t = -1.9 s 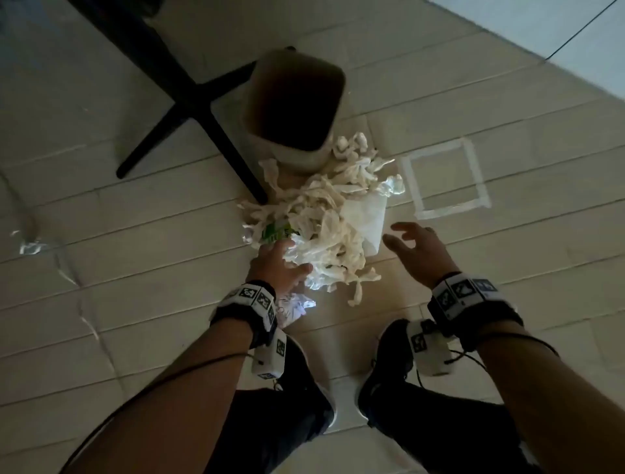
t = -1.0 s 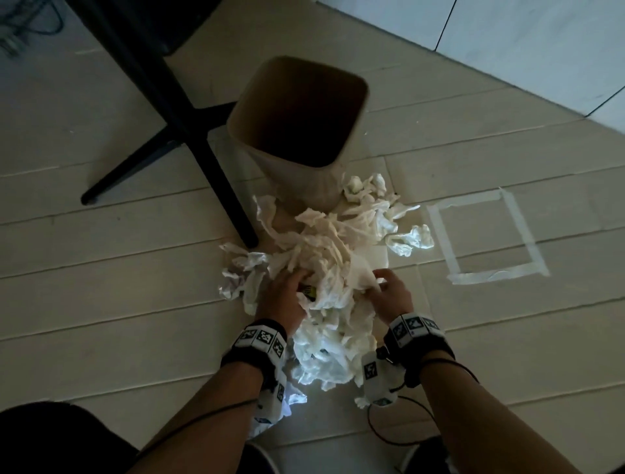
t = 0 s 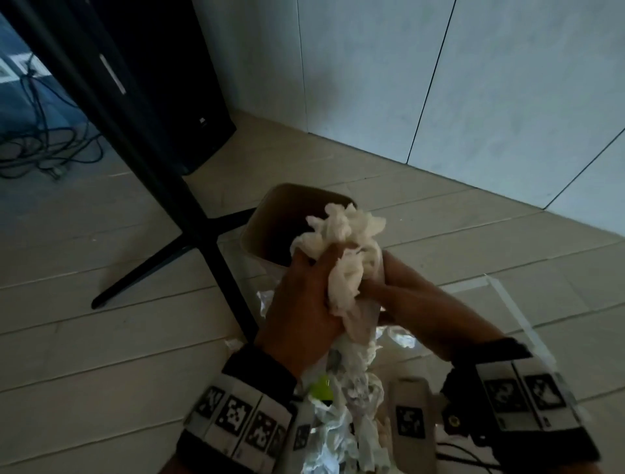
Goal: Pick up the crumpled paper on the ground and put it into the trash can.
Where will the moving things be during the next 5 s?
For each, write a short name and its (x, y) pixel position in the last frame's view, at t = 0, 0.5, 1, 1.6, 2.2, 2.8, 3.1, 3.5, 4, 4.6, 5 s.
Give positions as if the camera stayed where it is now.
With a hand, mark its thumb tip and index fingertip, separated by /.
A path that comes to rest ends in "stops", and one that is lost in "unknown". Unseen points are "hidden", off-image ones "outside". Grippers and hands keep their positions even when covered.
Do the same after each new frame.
bunch of crumpled white paper: (344, 254) (305, 151) (310, 222) (301, 238) (301, 238) (301, 238) hidden hidden hidden hidden hidden
bunch of crumpled white paper: (362, 320) (362, 320) (362, 320) (343, 330) (350, 331) (356, 315) (349, 186) (319, 197) (310, 220) (302, 242) (302, 242)
small white paper wad: (361, 281) (361, 281) (361, 281) (361, 281) (361, 281) (361, 281) (361, 281) (361, 281) (361, 281) (373, 277) (369, 305)
small white paper wad: (398, 336) (398, 336) (398, 336) (398, 336) (398, 336) (398, 336) (398, 336) (398, 336) (398, 336) (398, 336) (416, 346)
left hand: (370, 296)/(356, 239) (323, 188)/(310, 141) (320, 262)/(311, 247) (309, 327)/(304, 314) (365, 366)/(344, 309) (369, 344)/(366, 303) (371, 224)/(354, 175) (338, 232)/(321, 203) (358, 223)/(362, 217) (376, 307)/(382, 280) (362, 312)/(372, 305)
right hand: (344, 281)/(338, 250) (307, 169)/(314, 162) (343, 224)/(344, 213) (378, 301)/(386, 285) (352, 348)/(359, 329) (357, 332)/(355, 313) (352, 216)/(343, 188) (324, 220)/(314, 207) (402, 222)/(389, 216) (399, 369)/(409, 336) (406, 363)/(403, 324)

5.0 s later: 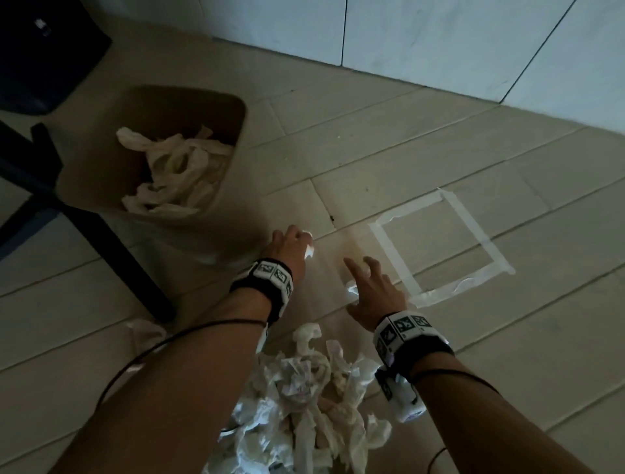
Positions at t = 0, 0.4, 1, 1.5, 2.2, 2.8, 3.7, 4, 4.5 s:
bunch of crumpled paper strips: (288, 386) (288, 386) (288, 386) (257, 393) (240, 323) outside (160, 168) stops
small white paper wad: (306, 246) (280, 299) hidden hidden hidden hidden hidden hidden hidden
small white paper wad: (353, 290) (312, 317) hidden hidden hidden hidden hidden hidden hidden
left hand: (297, 257)/(311, 246) (291, 302)/(283, 298) (179, 362)/(185, 335) (209, 365)/(200, 350) (239, 336)/(223, 313) outside (95, 157)/(123, 159) (221, 296)/(230, 280) (214, 341)/(224, 339)
right hand: (353, 306)/(347, 262) (299, 320)/(315, 305) (301, 343)/(293, 339) (283, 359)/(276, 365) (247, 318)/(236, 310) outside (189, 106)/(155, 56) (294, 253)/(277, 239) (300, 330)/(290, 326)

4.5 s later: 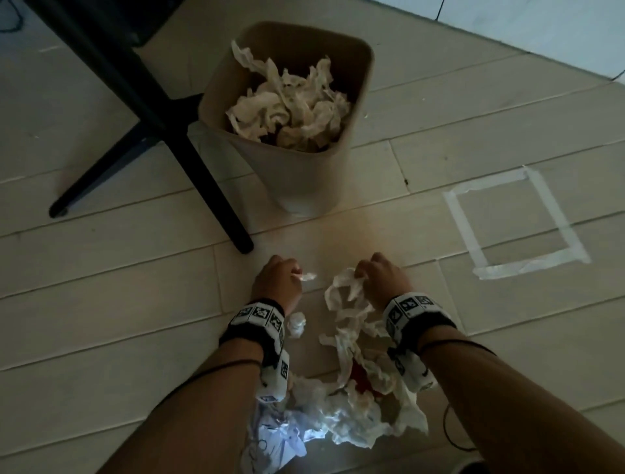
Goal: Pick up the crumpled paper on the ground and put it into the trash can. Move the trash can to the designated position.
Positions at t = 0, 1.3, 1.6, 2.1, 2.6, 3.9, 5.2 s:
bunch of twisted white paper: (359, 347) (392, 330) (407, 298) (398, 268) outside (296, 114) (296, 114)
crumpled bluish-white paper: (278, 432) (278, 432) (278, 432) (278, 432) (278, 432) (278, 432) (326, 431)
left hand: (292, 276)/(299, 276) (386, 355)/(382, 329) (405, 321)/(402, 289) (392, 286)/(389, 258) outside (268, 56)/(249, 82) (285, 397)/(287, 365)
right hand: (368, 280)/(357, 276) (379, 353)/(390, 340) (393, 318)/(413, 297) (387, 286)/(386, 271) outside (322, 40)/(341, 45) (334, 458)/(353, 372)

